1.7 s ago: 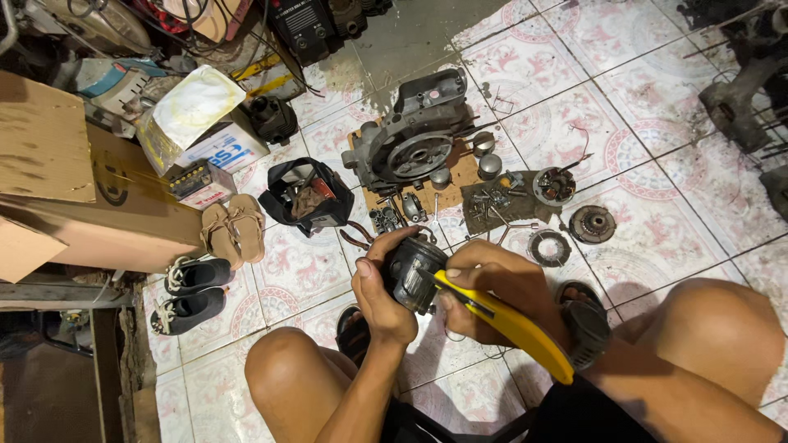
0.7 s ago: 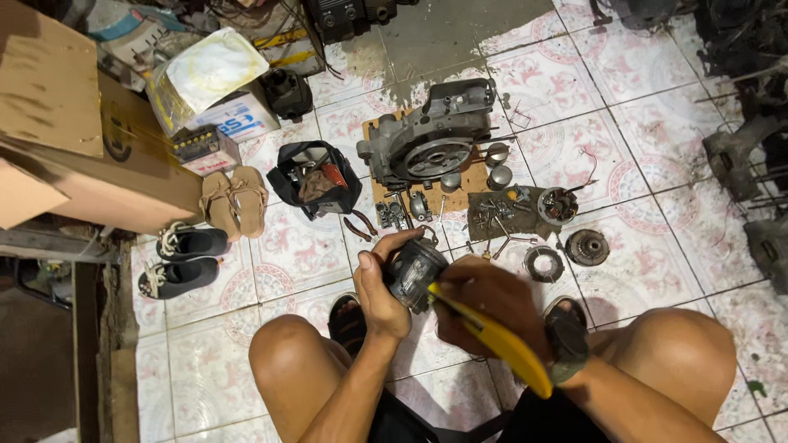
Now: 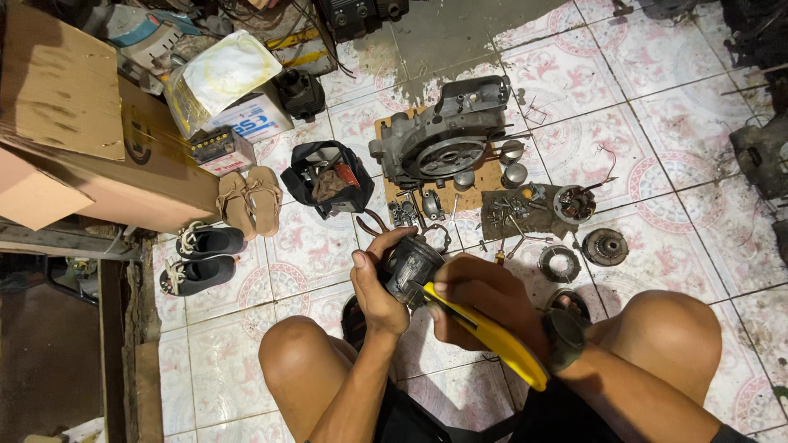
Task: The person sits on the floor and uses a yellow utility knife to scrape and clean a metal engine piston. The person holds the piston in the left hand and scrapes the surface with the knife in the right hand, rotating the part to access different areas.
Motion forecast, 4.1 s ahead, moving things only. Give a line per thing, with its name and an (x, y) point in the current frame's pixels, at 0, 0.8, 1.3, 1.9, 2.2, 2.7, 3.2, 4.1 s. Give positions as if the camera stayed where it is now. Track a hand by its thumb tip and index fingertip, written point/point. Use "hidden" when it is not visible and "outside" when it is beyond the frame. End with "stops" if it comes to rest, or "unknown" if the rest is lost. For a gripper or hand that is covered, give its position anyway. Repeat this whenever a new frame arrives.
yellow utility knife: (491, 335) (487, 313) (495, 313) (499, 319) (498, 323) (503, 325) (501, 336) (502, 335)
left hand: (353, 256)/(413, 233) (346, 265)/(404, 237) (350, 269)/(404, 238) (367, 278)/(404, 240) (372, 280)/(407, 241) (376, 292)/(416, 242) stops
right hand: (432, 305)/(445, 304) (425, 287)/(443, 290) (434, 282)/(448, 284) (436, 288)/(450, 284) (436, 295)/(446, 286) (442, 291)/(452, 294) (438, 309)/(444, 297) (439, 301)/(446, 291)

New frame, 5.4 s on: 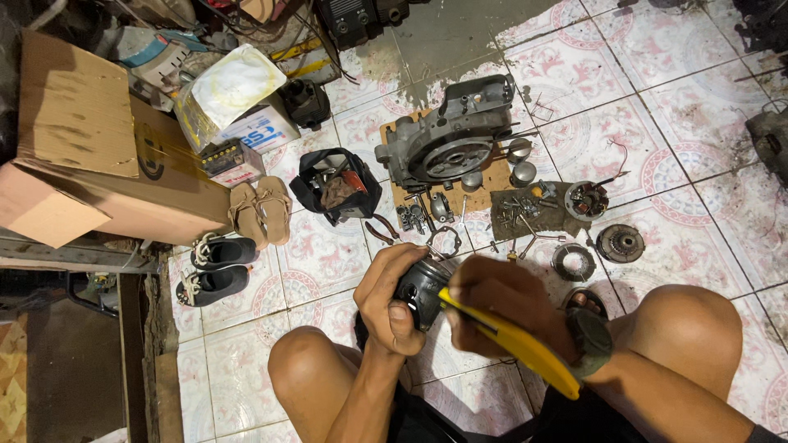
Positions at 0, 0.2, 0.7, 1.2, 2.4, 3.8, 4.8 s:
yellow utility knife: (516, 341) (519, 331) (515, 340) (516, 344) (512, 355) (507, 363) (516, 348)
left hand: (395, 310)/(427, 253) (398, 310)/(427, 253) (402, 311)/(428, 253) (406, 317)/(429, 254) (400, 328)/(426, 258) stops
right hand: (447, 310)/(463, 311) (453, 300)/(469, 302) (446, 309)/(463, 317) (445, 312)/(461, 316) (439, 323)/(456, 318) (438, 329)/(447, 321) (448, 310)/(456, 307)

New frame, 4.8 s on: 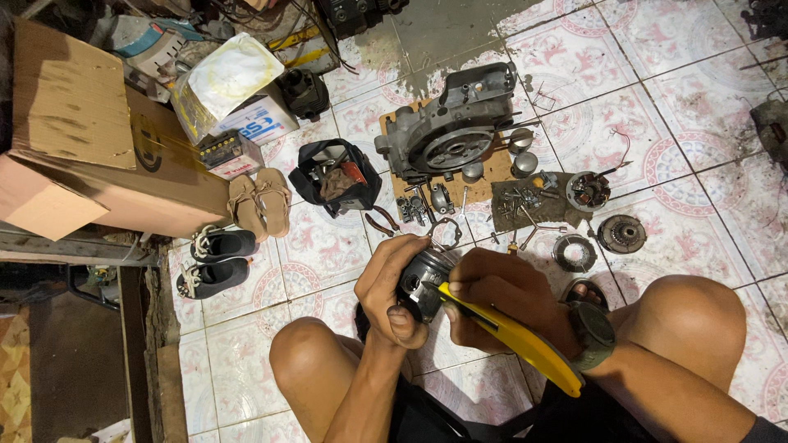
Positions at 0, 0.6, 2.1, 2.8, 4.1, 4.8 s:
left hand: (394, 318)/(424, 246) (392, 314)/(424, 246) (385, 313)/(426, 245) (393, 317)/(425, 246) (388, 311)/(427, 243) (381, 304)/(422, 244)

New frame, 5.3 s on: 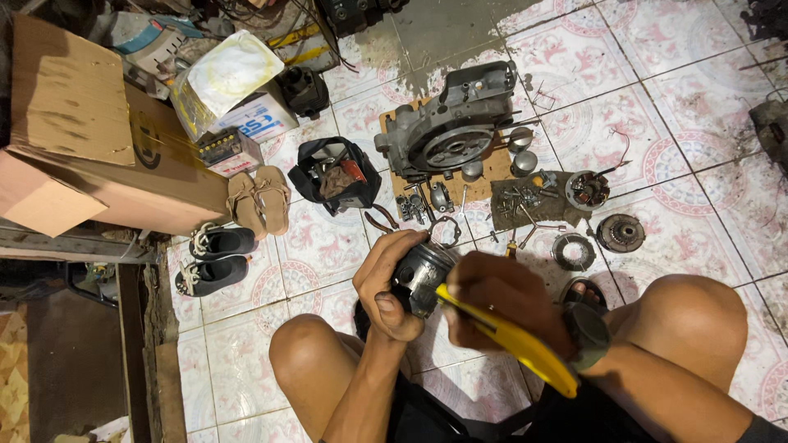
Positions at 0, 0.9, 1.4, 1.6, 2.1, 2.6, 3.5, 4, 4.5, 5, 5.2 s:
left hand: (381, 299)/(423, 240) (381, 298)/(424, 240) (379, 296)/(423, 241) (379, 296)/(424, 240) (374, 293)/(424, 241) (374, 291)/(423, 240) (372, 288)/(423, 240) (366, 288)/(425, 237) (370, 285)/(424, 239) (371, 281)/(425, 238) (370, 278)/(425, 237)
right hand: (445, 311)/(458, 300) (446, 312)/(464, 307) (441, 321)/(459, 316) (451, 306)/(463, 293) (444, 312)/(456, 304) (438, 320)/(456, 321) (437, 324)/(444, 311) (450, 300)/(466, 301) (437, 322)/(457, 316) (448, 315)/(461, 306) (446, 308)/(455, 301)

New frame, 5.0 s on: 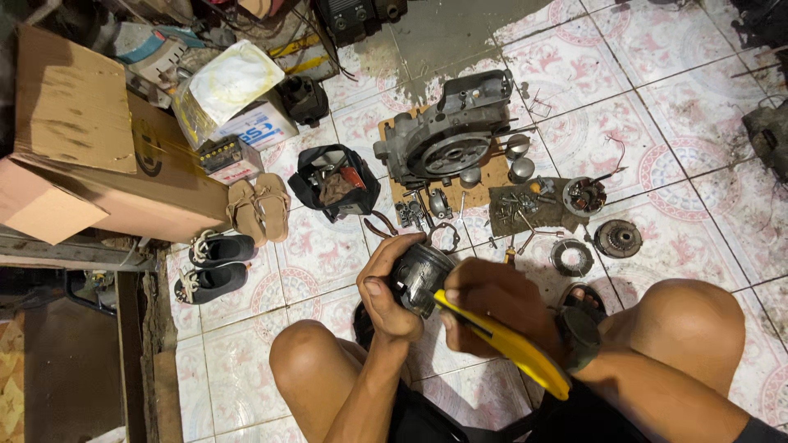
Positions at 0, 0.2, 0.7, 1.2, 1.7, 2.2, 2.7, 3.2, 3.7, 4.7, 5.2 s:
dark metal engine piston: (419, 278) (419, 276) (421, 276) (417, 278) (418, 277) (419, 277) (424, 304) (437, 317) (447, 311) (468, 311) (477, 311)
yellow utility knife: (508, 342) (508, 339) (505, 354) (509, 341) (509, 344) (505, 351) (526, 275) (504, 289) (502, 282) (527, 296) (541, 285)
left hand: (370, 282)/(424, 241) (370, 280)/(424, 239) (369, 279)/(424, 242) (366, 276)/(420, 239) (359, 275)/(419, 239) (357, 272)/(424, 237) (374, 328)/(424, 264) (406, 340)/(433, 281) (408, 282)/(452, 270) (465, 341)/(435, 270) (482, 387)/(463, 290)
right hand: (446, 316)/(459, 307) (444, 310)/(453, 302) (440, 324)/(456, 319) (444, 313)/(462, 305) (444, 314)/(454, 305) (443, 321)/(449, 316) (485, 239)/(478, 223) (450, 313)/(448, 267) (454, 309)/(454, 265) (485, 336)/(462, 274) (496, 325)/(477, 261)

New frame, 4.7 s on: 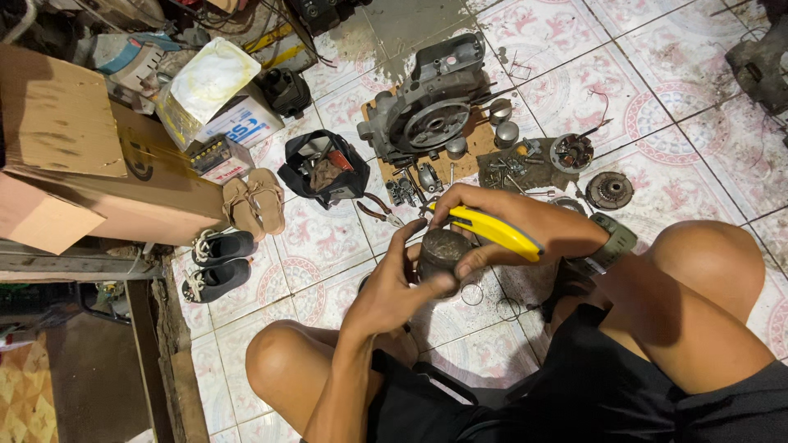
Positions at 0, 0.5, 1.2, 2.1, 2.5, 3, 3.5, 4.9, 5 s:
dark metal engine piston: (443, 256) (453, 255) (440, 246) (427, 242) (424, 243) (428, 245) stops
yellow utility knife: (495, 230) (506, 217) (551, 202) (515, 254) (513, 260) (514, 259) (510, 263) (511, 276) (506, 283)
left hand: (443, 284)/(414, 226) (466, 328)/(444, 243) (417, 222)/(450, 213) (404, 221)/(430, 204) (404, 222)/(427, 205) (407, 221)/(431, 208) stops
right hand: (457, 273)/(433, 220) (466, 260)/(444, 204) (505, 189)/(476, 162) (455, 268)/(444, 243) (446, 263)/(447, 244) (449, 262)/(444, 245) (453, 266)/(444, 248) (451, 279)/(440, 266) (439, 283)/(436, 273)

